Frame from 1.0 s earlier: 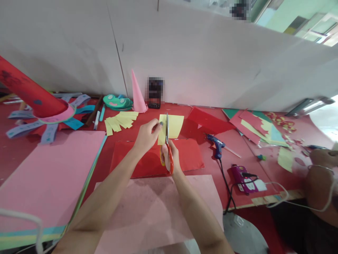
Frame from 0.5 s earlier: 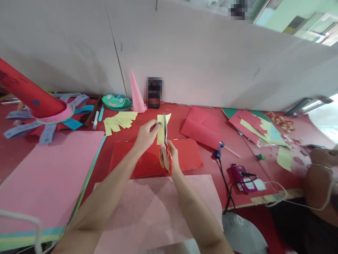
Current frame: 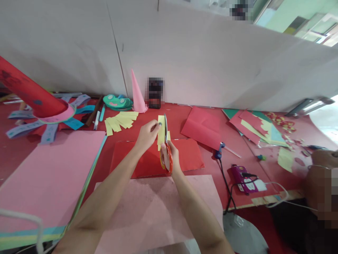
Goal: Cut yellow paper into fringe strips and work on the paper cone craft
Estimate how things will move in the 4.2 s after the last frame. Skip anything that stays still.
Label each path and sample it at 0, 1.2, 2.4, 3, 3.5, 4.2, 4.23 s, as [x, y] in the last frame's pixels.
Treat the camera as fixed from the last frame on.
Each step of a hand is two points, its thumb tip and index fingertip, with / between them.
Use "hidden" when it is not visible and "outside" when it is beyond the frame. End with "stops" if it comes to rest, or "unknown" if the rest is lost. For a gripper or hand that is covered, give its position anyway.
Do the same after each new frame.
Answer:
scissors with red and yellow handles: hidden [165, 143] [167, 143] [170, 142] [174, 142] [165, 145] [166, 145]
yellow paper piece: [164, 142] [164, 142] [160, 134] [154, 129] [164, 134] [154, 140] [153, 140]

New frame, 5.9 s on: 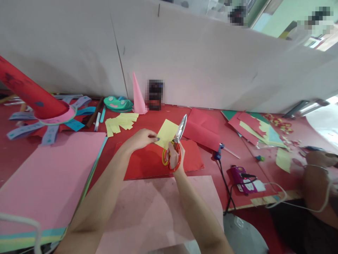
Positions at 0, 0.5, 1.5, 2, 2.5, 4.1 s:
scissors with red and yellow handles: [176, 143] [172, 142] [166, 145] [167, 144] hidden [165, 143]
yellow paper piece: [167, 134] [156, 112] [163, 111] [164, 111] [165, 113] [162, 113]
left hand: [159, 139]/[154, 144] [150, 120]/[149, 124] [157, 121]/[156, 126] [158, 122]/[156, 126] [158, 122]/[156, 126] [156, 120]/[154, 124]
right hand: [169, 142]/[171, 148] [165, 143]/[167, 138] [159, 145]/[159, 143] [160, 144]/[159, 142] unknown

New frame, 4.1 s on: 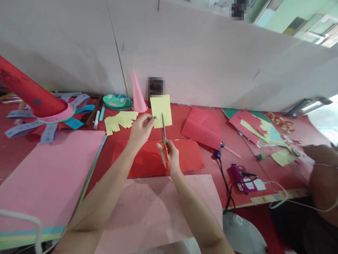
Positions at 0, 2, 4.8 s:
yellow paper piece: [161, 111] [165, 121] [155, 127]
left hand: [156, 118]/[153, 123] [161, 125]/[157, 129] [155, 124]/[150, 130]

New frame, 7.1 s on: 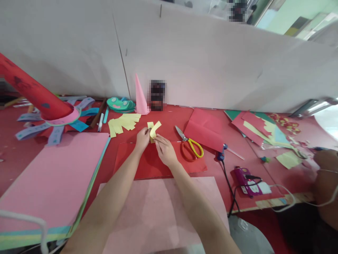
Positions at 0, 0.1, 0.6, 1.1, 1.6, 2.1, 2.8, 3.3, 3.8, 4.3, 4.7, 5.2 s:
yellow paper piece: [151, 128] [151, 131] [153, 131] [157, 134] [156, 134] [159, 132] [162, 130] [164, 128] [126, 117] [119, 122] [120, 122] hidden
short yellow paper strip: [155, 129] [152, 130] [154, 131] [157, 134] [157, 134] [160, 132] [162, 130] [164, 128] [126, 117] [119, 122] [120, 122] hidden
left hand: [150, 129]/[149, 134] [149, 127]/[149, 134] [155, 129]/[154, 132] [161, 131]/[162, 131] [159, 130]/[162, 131] [159, 130]/[159, 131] [163, 135]/[160, 138] [163, 137]/[161, 139] [129, 125]/[129, 127] [125, 125]/[124, 124] [138, 129]/[137, 124] [138, 124]/[139, 120]
right hand: [156, 143]/[150, 139] [158, 142]/[151, 139] [167, 136]/[163, 137] [161, 139]/[158, 135] [158, 141]/[157, 138] [162, 139]/[161, 140] [164, 137]/[164, 138] [168, 137]/[167, 138] [165, 138]/[164, 138] stops

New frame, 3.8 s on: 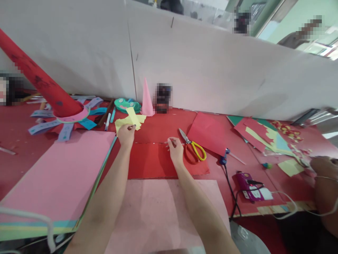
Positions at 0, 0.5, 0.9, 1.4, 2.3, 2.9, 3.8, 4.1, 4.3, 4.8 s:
pink paper cone: [147, 102] [147, 102] [147, 102] [147, 102] [147, 100] [148, 100] [159, 117] [167, 125] [166, 123] [159, 122]
yellow paper piece: [133, 117] [125, 122] [126, 122] hidden hidden hidden hidden hidden hidden hidden
short yellow paper strip: [133, 117] [125, 122] [126, 122] hidden hidden hidden hidden hidden hidden hidden
left hand: [135, 125]/[135, 127] [131, 125]/[130, 124] [143, 129]/[143, 125] [143, 125]/[145, 121] [158, 123]/[155, 116] [159, 123]/[155, 116] [162, 137]/[161, 136] [158, 133]/[155, 131] [162, 135]/[154, 123] [163, 135]/[158, 125]
right hand: [170, 139]/[169, 139] [169, 140]/[169, 139] [170, 140]/[169, 139] [170, 140]/[168, 139] [168, 140]/[165, 139] [167, 141]/[164, 139] [167, 140]/[164, 139] [169, 140]/[167, 138] [171, 139]/[173, 133] [165, 143]/[165, 132]

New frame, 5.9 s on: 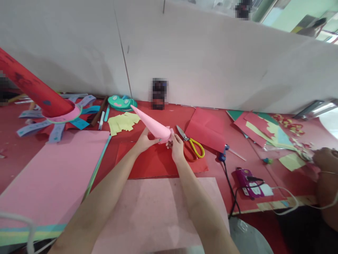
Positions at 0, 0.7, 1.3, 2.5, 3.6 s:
pink paper cone: [156, 128] [156, 125] [166, 122] [171, 125] [158, 136]
left hand: [161, 139]/[155, 124] [157, 130]/[155, 125] [161, 137]/[162, 137] [158, 134]/[158, 136] [154, 129]/[153, 132]

